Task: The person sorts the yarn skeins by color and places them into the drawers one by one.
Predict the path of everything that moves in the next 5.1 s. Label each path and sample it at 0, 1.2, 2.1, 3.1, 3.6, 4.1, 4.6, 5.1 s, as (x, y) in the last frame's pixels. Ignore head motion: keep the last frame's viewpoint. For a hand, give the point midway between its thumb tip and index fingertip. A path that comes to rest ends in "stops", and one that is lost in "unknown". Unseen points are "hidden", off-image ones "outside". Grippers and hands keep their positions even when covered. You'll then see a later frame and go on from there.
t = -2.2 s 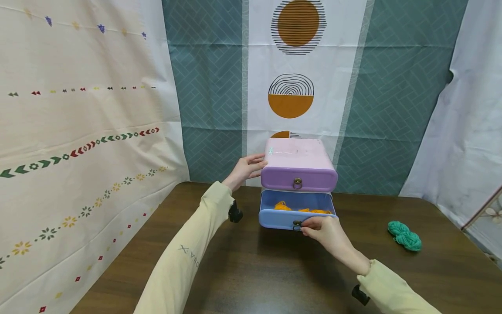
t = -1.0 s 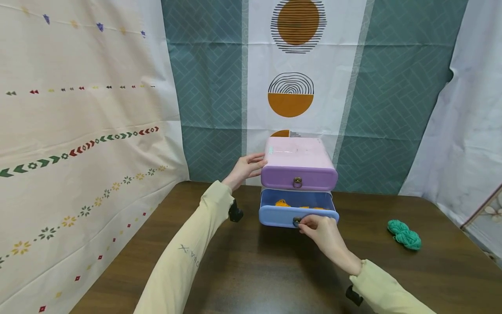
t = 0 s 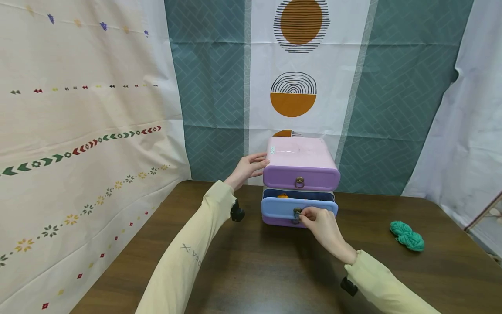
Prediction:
right hand: (298, 218) (297, 208) (296, 205) (299, 210) (299, 218) (297, 222) stops

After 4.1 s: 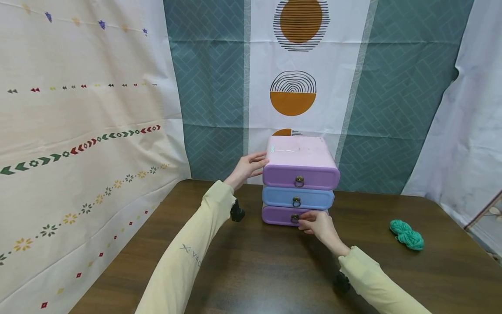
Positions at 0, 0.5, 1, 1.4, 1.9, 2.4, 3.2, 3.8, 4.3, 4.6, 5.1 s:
purple plastic drawer: (296, 216) (296, 216) (296, 217) (296, 217) (296, 217) (296, 219) (296, 223) (295, 226) stops
right hand: (297, 221) (297, 221) (296, 221) (294, 223) (295, 223) (295, 225) (296, 232) (296, 236) (297, 239) stops

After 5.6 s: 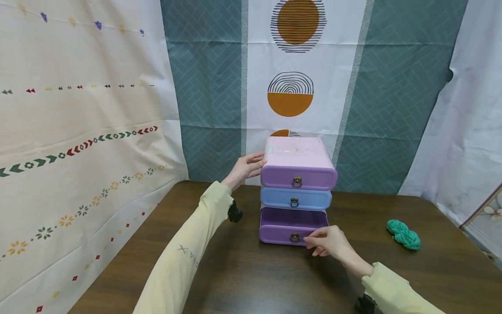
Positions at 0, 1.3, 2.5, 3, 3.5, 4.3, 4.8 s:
right hand: (303, 240) (340, 220) (383, 207) (401, 210) (409, 222) (404, 234) unknown

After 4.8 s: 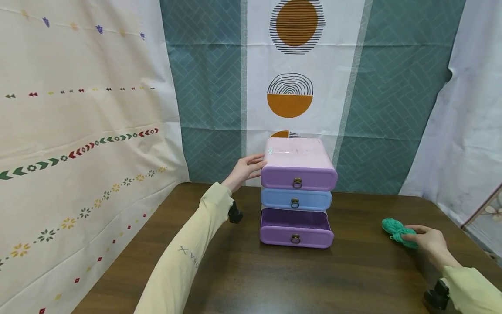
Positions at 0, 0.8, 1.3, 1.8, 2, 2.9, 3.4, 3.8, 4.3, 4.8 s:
green yarn skein: (395, 230) (379, 222) (365, 216) (352, 215) (345, 215) (313, 215) (303, 216) (301, 216) (309, 224) (309, 224)

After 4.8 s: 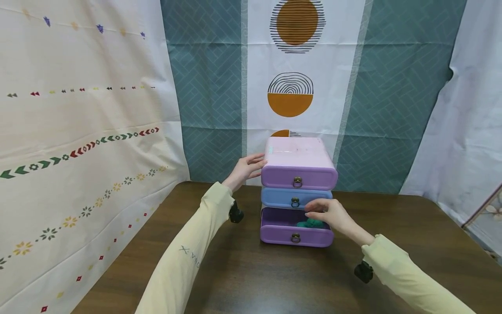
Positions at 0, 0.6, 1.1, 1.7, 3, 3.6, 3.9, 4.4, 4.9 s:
purple plastic drawer: (296, 230) (296, 230) (296, 230) (296, 230) (296, 229) (295, 228) (295, 226) (295, 223) (294, 220)
right hand: (304, 212) (304, 220) (303, 233) (300, 240) (297, 242) (296, 240) (296, 237) (295, 232) (294, 226)

